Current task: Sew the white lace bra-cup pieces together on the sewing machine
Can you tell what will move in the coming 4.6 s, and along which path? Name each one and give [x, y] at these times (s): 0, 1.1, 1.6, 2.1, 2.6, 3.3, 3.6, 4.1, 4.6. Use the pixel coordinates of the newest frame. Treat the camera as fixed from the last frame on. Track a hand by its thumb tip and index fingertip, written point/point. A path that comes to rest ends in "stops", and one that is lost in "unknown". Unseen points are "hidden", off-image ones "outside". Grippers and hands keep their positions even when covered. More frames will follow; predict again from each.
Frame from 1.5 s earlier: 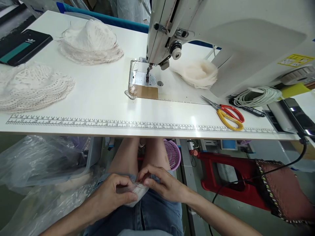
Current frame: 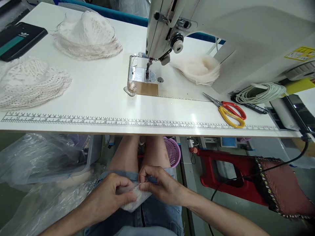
left hand: [136, 194]/[126, 202] [139, 195]/[129, 204] [137, 193]/[126, 202] [136, 198]/[127, 205] [130, 205]/[134, 205] [135, 200]/[133, 205] [134, 201]/[131, 204] [133, 201]/[127, 205] [137, 197]/[128, 205]
right hand: [139, 185]/[143, 187] [143, 178]/[137, 184] [136, 191]/[140, 191] [140, 191]/[141, 194] [140, 194]/[142, 190] [140, 194]/[142, 191] [141, 194]/[140, 192] [141, 198]/[141, 192] [138, 203]/[138, 194]

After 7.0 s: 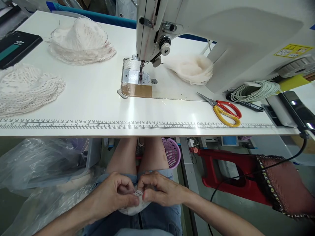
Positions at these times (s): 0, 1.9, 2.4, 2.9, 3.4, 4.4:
white lace bra cup with mesh lining: [135, 201] [145, 176] [149, 179] [146, 186] [147, 187] [149, 177]
right hand: [141, 197]/[142, 198] [147, 167]/[146, 159] [155, 173]/[155, 171] [151, 171]/[151, 175] [185, 163]/[178, 165] [158, 177]/[159, 174]

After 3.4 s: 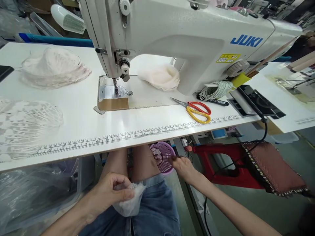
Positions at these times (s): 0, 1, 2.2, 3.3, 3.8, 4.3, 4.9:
white lace bra cup with mesh lining: [129, 199] [132, 188] [133, 190] [132, 198] [125, 204] [129, 205] [101, 190]
left hand: [140, 196]/[130, 198] [140, 184]/[134, 190] [140, 187]/[132, 194] [132, 198]/[126, 202] [121, 221]/[116, 218] [130, 209]/[123, 207] [108, 172]/[96, 179]
right hand: [172, 165]/[166, 169] [141, 187]/[142, 183] [141, 183]/[144, 184] [131, 195]/[138, 196] [131, 195]/[139, 196] [125, 201]/[135, 200] [111, 172]/[121, 175]

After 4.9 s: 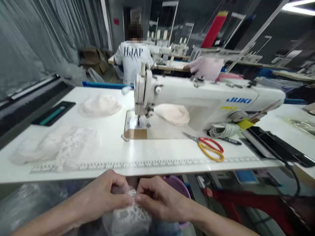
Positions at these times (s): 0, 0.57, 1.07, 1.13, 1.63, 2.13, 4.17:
white lace bra cup with mesh lining: [128, 214] [132, 143] [132, 139] [132, 139] [132, 136] [135, 134] [135, 126]
left hand: [133, 197]/[124, 202] [137, 132]/[134, 129] stops
right hand: [137, 197]/[143, 202] [150, 129]/[149, 132] [146, 133]/[143, 133] [147, 133]/[144, 135] [146, 134]/[144, 137] [146, 133]/[142, 134] [146, 131]/[143, 130]

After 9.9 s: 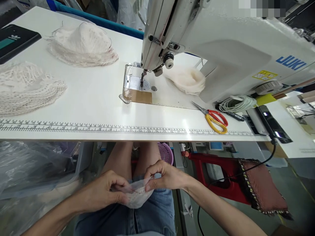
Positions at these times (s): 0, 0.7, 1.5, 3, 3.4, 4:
white lace bra cup with mesh lining: [135, 194] [130, 195] [132, 194] hidden [70, 27] [41, 7]
left hand: [132, 200]/[132, 205] [124, 209]/[135, 202] [129, 202]/[127, 203] unknown
right hand: [146, 193]/[143, 190] [141, 189]/[142, 188] [142, 203]/[139, 192] unknown

